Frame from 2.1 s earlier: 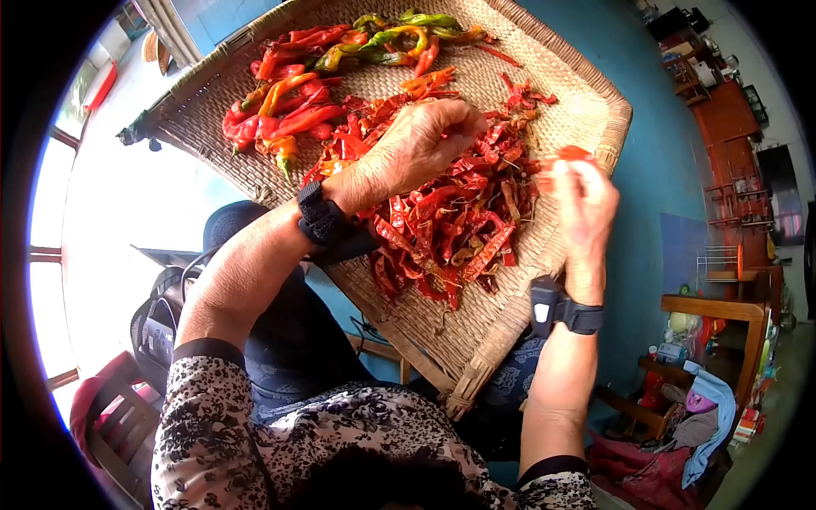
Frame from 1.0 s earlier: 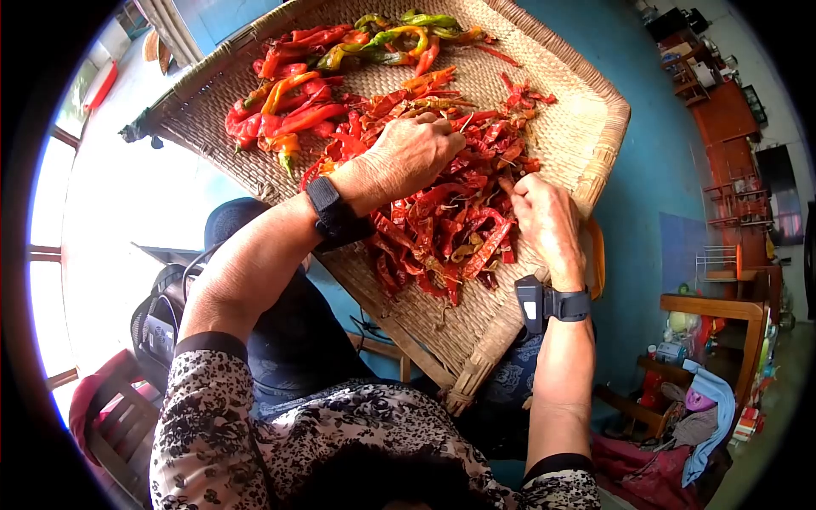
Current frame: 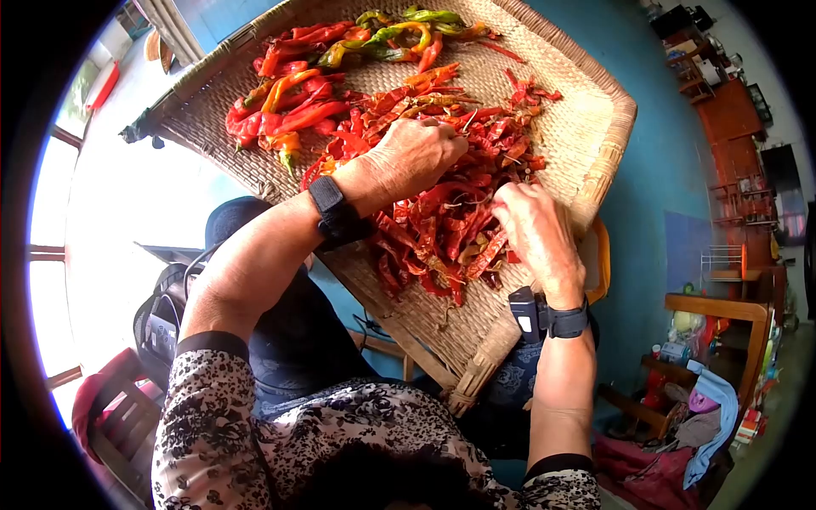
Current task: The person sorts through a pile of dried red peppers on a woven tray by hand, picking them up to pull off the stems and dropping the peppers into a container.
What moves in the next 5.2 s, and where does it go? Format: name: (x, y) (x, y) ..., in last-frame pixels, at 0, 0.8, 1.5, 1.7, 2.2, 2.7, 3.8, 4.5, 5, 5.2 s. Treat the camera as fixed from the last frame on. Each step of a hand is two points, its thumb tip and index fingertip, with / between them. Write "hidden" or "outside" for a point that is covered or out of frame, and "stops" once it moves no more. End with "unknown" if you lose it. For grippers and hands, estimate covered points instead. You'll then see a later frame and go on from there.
short dried red pepper: (498, 207) (633, 190) hidden hidden hidden hidden hidden hidden hidden hidden
long dried red pepper: (487, 254) (487, 254) (482, 265) (478, 247) (469, 237) (614, 188) hidden hidden hidden hidden
crinkled dried red pepper: hidden hidden hidden hidden hidden hidden hidden (522, 195) (535, 208) (539, 210)
left hand: (444, 152)/(450, 143) (445, 156)/(446, 151) (441, 153)/(445, 147) (442, 155)/(444, 149) (443, 158)/(447, 152) (443, 154)/(445, 149) (443, 148)/(445, 137) (441, 151)/(442, 144) (443, 154)/(446, 148) (461, 158)/(473, 142)
right hand: (498, 205)/(507, 197) (655, 198)/(664, 193) (491, 265)/(494, 240) (501, 249)/(502, 237) (479, 233)/(473, 205) (612, 183)/(609, 185) (449, 222)/(450, 193) (541, 181)/(541, 170) (550, 195)/(546, 190) (557, 199)/(550, 193)

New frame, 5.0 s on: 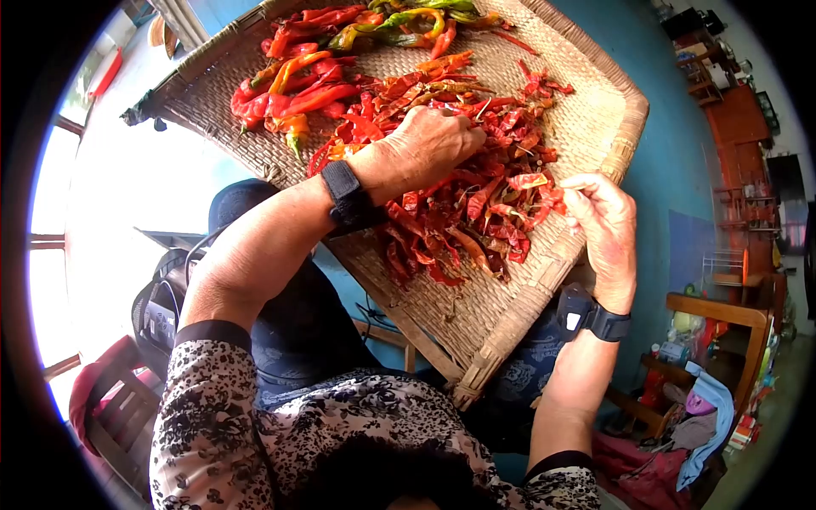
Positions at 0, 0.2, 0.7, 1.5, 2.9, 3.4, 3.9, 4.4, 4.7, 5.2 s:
crinkled dried red pepper: (549, 200) (554, 203) (528, 210) (529, 209) (635, 185) (621, 230) hidden hidden hidden hidden
orange-brown dried pepper: (469, 246) (469, 246) (469, 246) (469, 246) (475, 327) (464, 310) stops
small dried red pepper: hidden hidden hidden hidden hidden hidden hidden (524, 178) (633, 204) hidden
left hand: (456, 142)/(459, 136) (475, 147)/(488, 131) (502, 205)/(514, 184) (500, 210)/(504, 202) (455, 300)/(456, 296) (466, 275)/(464, 264) (505, 235)/(513, 224) (518, 196)/(524, 172) (492, 246)/(493, 220) (497, 201)/(490, 194)
right hand: (566, 188)/(561, 182) (573, 192)/(566, 186) (541, 194)/(536, 189) (545, 192)/(539, 187) (651, 179)/(652, 172) (635, 216)/(635, 216) (648, 200)/(663, 190) (523, 174)/(522, 171) (642, 185)/(646, 186) (533, 204)/(542, 175)

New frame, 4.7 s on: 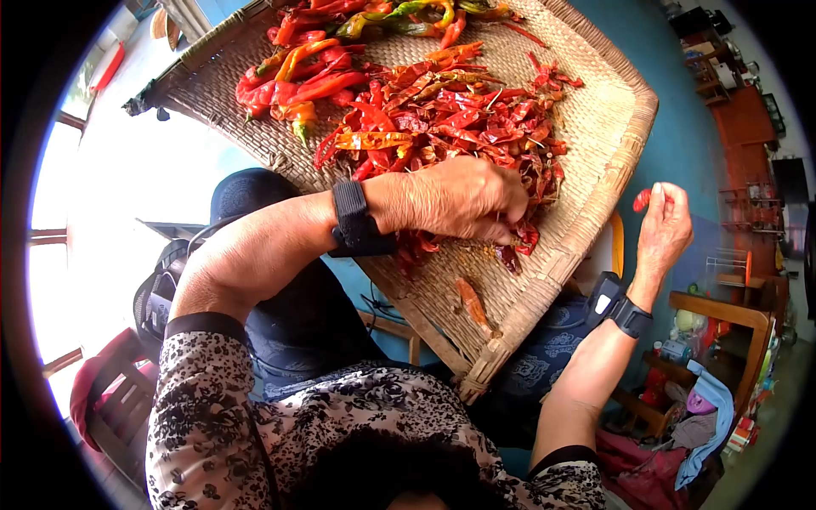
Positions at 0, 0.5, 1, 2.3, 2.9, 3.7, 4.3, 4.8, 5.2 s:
thin dried red pepper: hidden hidden hidden (536, 156) (631, 167) hidden hidden hidden hidden
left hand: (504, 238)/(505, 212) (509, 193)/(502, 186) (539, 165)/(542, 163) (528, 152)/(529, 133) (518, 145)/(538, 101) (496, 253)/(497, 246) (496, 202)/(503, 191) (517, 182)/(509, 162) (516, 200)/(512, 177)
right hand: (653, 181)/(656, 182) (546, 196)/(555, 168) (509, 183)/(509, 189) (534, 165)/(541, 141) (670, 174)/(659, 166) (564, 198)/(572, 189) (544, 183)/(548, 184) (532, 191)/(528, 182) (532, 183)/(525, 163)

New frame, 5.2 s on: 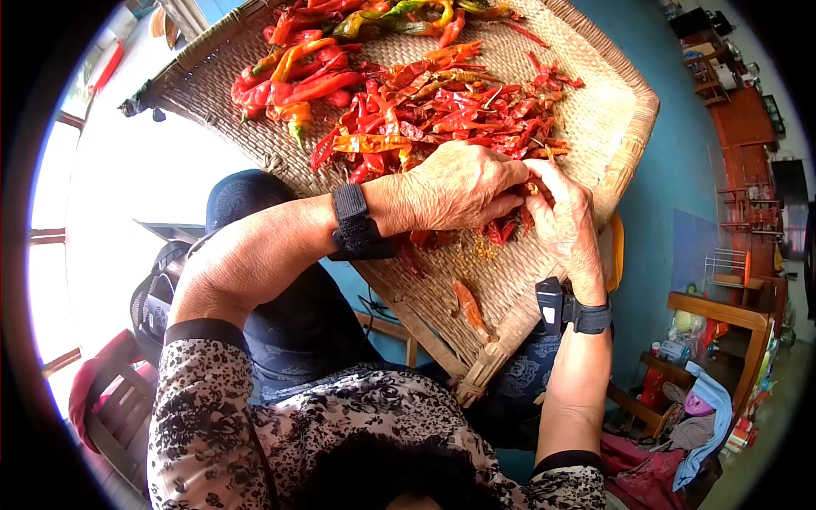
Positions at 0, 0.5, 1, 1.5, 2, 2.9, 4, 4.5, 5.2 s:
dark red dried pepper: (525, 189) (528, 193) (531, 196) (559, 173) hidden hidden hidden hidden hidden
left hand: (514, 203)/(511, 180) (499, 220)/(496, 206) (516, 209)/(513, 192) (531, 193)/(521, 177) (485, 195)/(515, 174) (488, 174)/(506, 160) (484, 211)/(493, 203) stops
right hand: (530, 186)/(524, 165) (526, 204)/(514, 188) (535, 184)/(533, 156) (575, 166)/(579, 160) (613, 177)/(625, 164) (527, 178)/(528, 144) (568, 186)/(568, 179) (530, 205)/(534, 193) (518, 208)/(522, 201)

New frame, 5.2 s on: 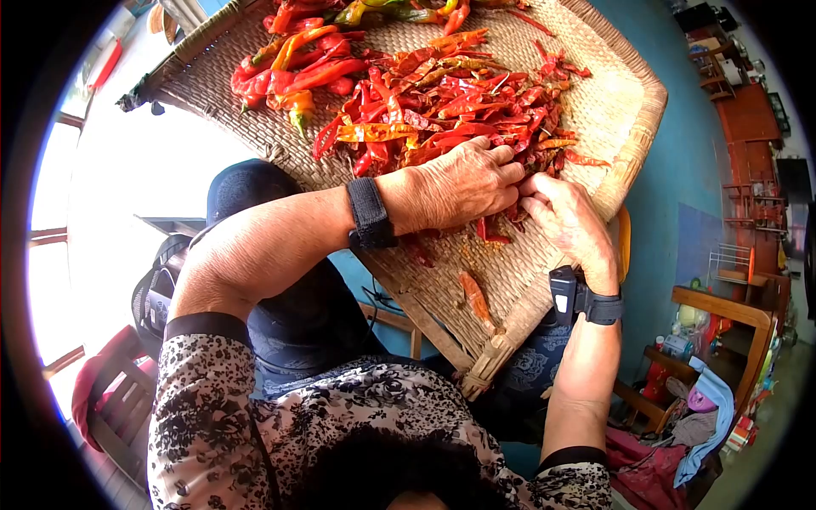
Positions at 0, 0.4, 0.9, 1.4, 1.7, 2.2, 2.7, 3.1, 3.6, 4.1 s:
dried pepper with pale stem: hidden (528, 197) (529, 194) (547, 172) (537, 168) (659, 209) hidden hidden hidden hidden
small orange-red dried pepper: hidden hidden hidden hidden hidden hidden hidden hidden (528, 123) (679, 178)
left hand: (494, 201)/(497, 191) (497, 204)/(493, 192) (522, 201)/(518, 174) (544, 181)/(537, 168) (534, 180)/(523, 167) (496, 208)/(517, 187) (493, 195)/(502, 183) (489, 191)/(495, 181) (507, 166)/(517, 146) (482, 173)/(484, 160)
right hand: (526, 198)/(529, 191) (550, 183)/(547, 178) (548, 191)/(544, 187) (589, 153)/(575, 151) (531, 175)/(531, 152) (672, 190)/(677, 189) (596, 155)/(599, 134) (580, 163)/(573, 150) (532, 128)/(532, 117) (682, 179)/(683, 173)

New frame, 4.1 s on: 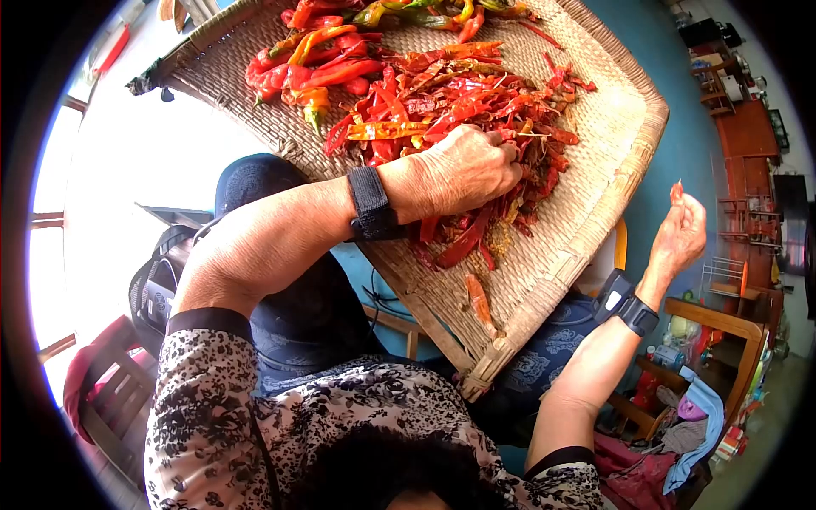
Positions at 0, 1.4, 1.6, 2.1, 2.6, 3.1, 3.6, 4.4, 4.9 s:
dried red pepper: hidden (534, 203) (547, 204) (554, 203) hidden hidden hidden hidden hidden
left hand: (491, 180)/(494, 167) (495, 191)/(500, 177) (494, 178)/(503, 164) (519, 188)/(528, 176) (499, 196)/(505, 189) (495, 197)/(504, 191) (494, 202)/(500, 193) unknown
right hand: (680, 193)/(681, 188) (520, 210)/(536, 192) (521, 204)/(537, 197) (544, 201)/(542, 188) (611, 180)/(608, 172) (579, 183)/(580, 177) (536, 218)/(539, 199) stops

